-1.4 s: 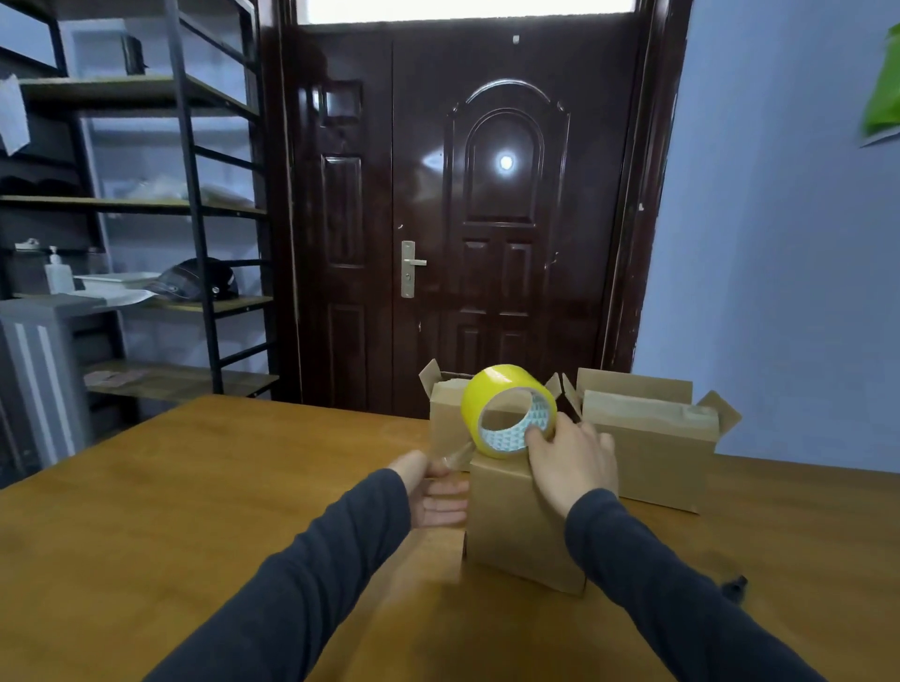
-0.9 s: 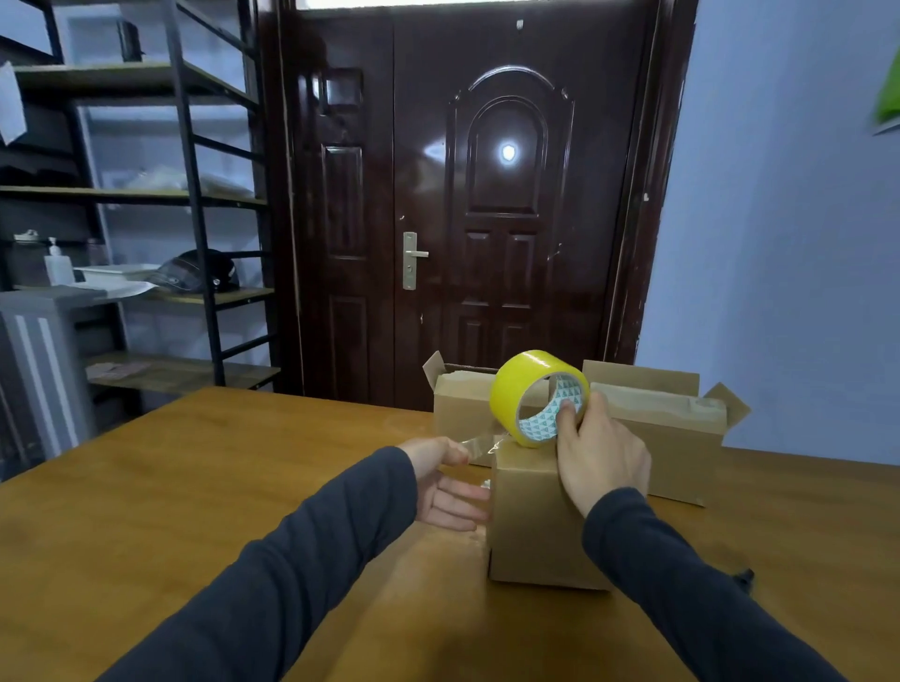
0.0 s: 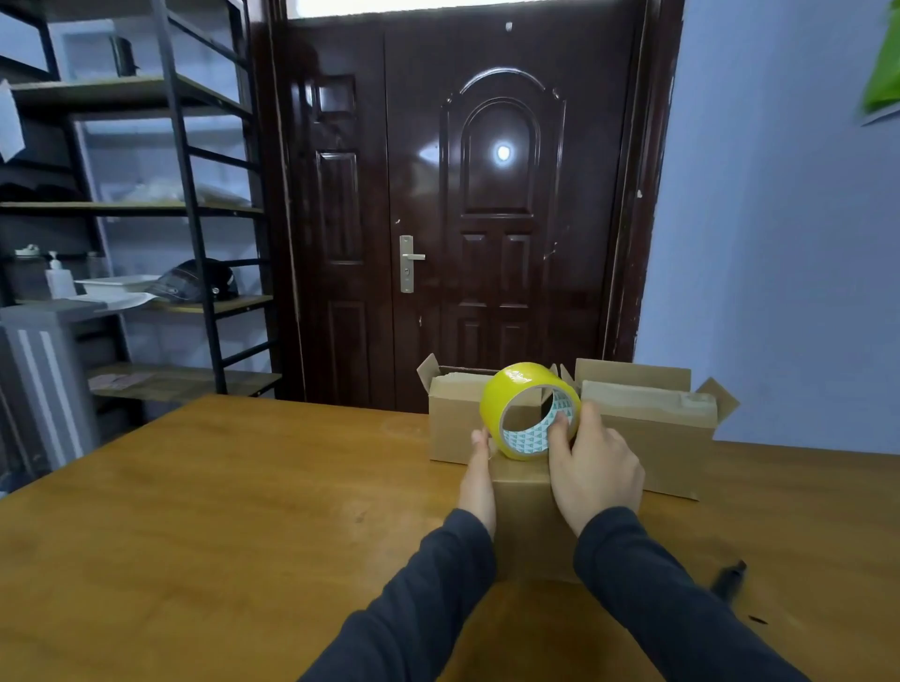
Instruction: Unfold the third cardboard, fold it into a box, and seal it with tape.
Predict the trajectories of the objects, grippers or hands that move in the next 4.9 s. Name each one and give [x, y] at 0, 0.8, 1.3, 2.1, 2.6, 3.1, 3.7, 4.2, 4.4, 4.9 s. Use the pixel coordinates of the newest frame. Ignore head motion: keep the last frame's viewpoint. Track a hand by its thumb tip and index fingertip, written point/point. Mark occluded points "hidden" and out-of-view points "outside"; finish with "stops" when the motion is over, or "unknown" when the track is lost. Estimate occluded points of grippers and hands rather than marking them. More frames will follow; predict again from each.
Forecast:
small brown cardboard box: [534, 518] [561, 512] [574, 506] [579, 509] [582, 509] [564, 514] [576, 523] [580, 525] stops
yellow tape roll: [530, 411] [541, 410] [596, 400] [699, 448] [679, 490] [691, 499] [688, 500] [719, 515] stops
black utility knife: [727, 585] [727, 585] [727, 585] [727, 585] [727, 585] [727, 585] [727, 585] [727, 585] [760, 601] [869, 527]
left hand: [476, 427]/[505, 430] [509, 427]/[519, 430] [497, 452]/[485, 415] [519, 455]/[523, 440] [521, 459]/[525, 442] [560, 425]/[523, 431] [611, 433]/[560, 426] [586, 421]/[571, 413] [585, 422]/[569, 415] [623, 467]/[572, 438]
right hand: [565, 412]/[574, 427] [542, 415]/[565, 419] [607, 391]/[617, 396] [726, 459]/[686, 381] [704, 514]/[668, 431] [699, 516]/[674, 429] [684, 523]/[677, 440] [736, 510]/[754, 473] [681, 573]/[738, 630] [844, 552]/[795, 562]

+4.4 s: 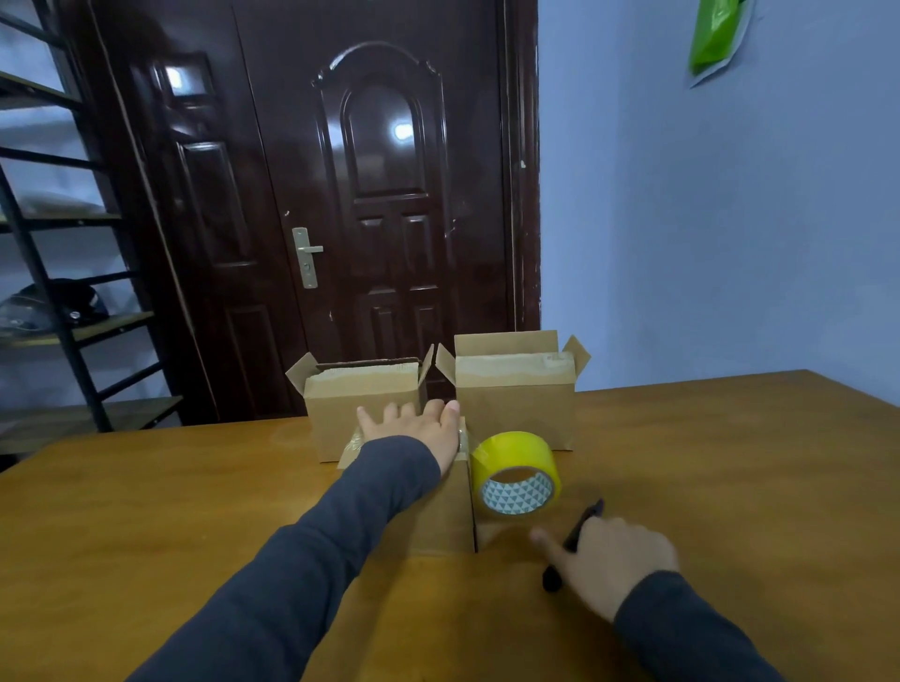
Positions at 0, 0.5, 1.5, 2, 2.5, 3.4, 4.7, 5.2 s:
small brown cardboard box: [429, 506] [434, 503] [429, 508] [427, 511] [423, 510] [400, 496] [395, 473] [367, 478]
black utility knife: [574, 543] [629, 462] [529, 465] [483, 472] [538, 476] hidden [648, 546] [648, 546]
left hand: [443, 401]/[437, 395] [479, 438]/[443, 417] [469, 426]/[448, 419] [452, 405]/[456, 411] [448, 407]/[455, 416] [295, 418]/[320, 411] [371, 513]/[340, 486] [355, 517]/[319, 483]
right hand: [534, 527]/[586, 566] [651, 480]/[617, 496] [535, 483]/[524, 447] [482, 467]/[474, 449] [542, 480]/[535, 444] [536, 490]/[543, 507] [429, 521]/[449, 461] [408, 519]/[426, 461]

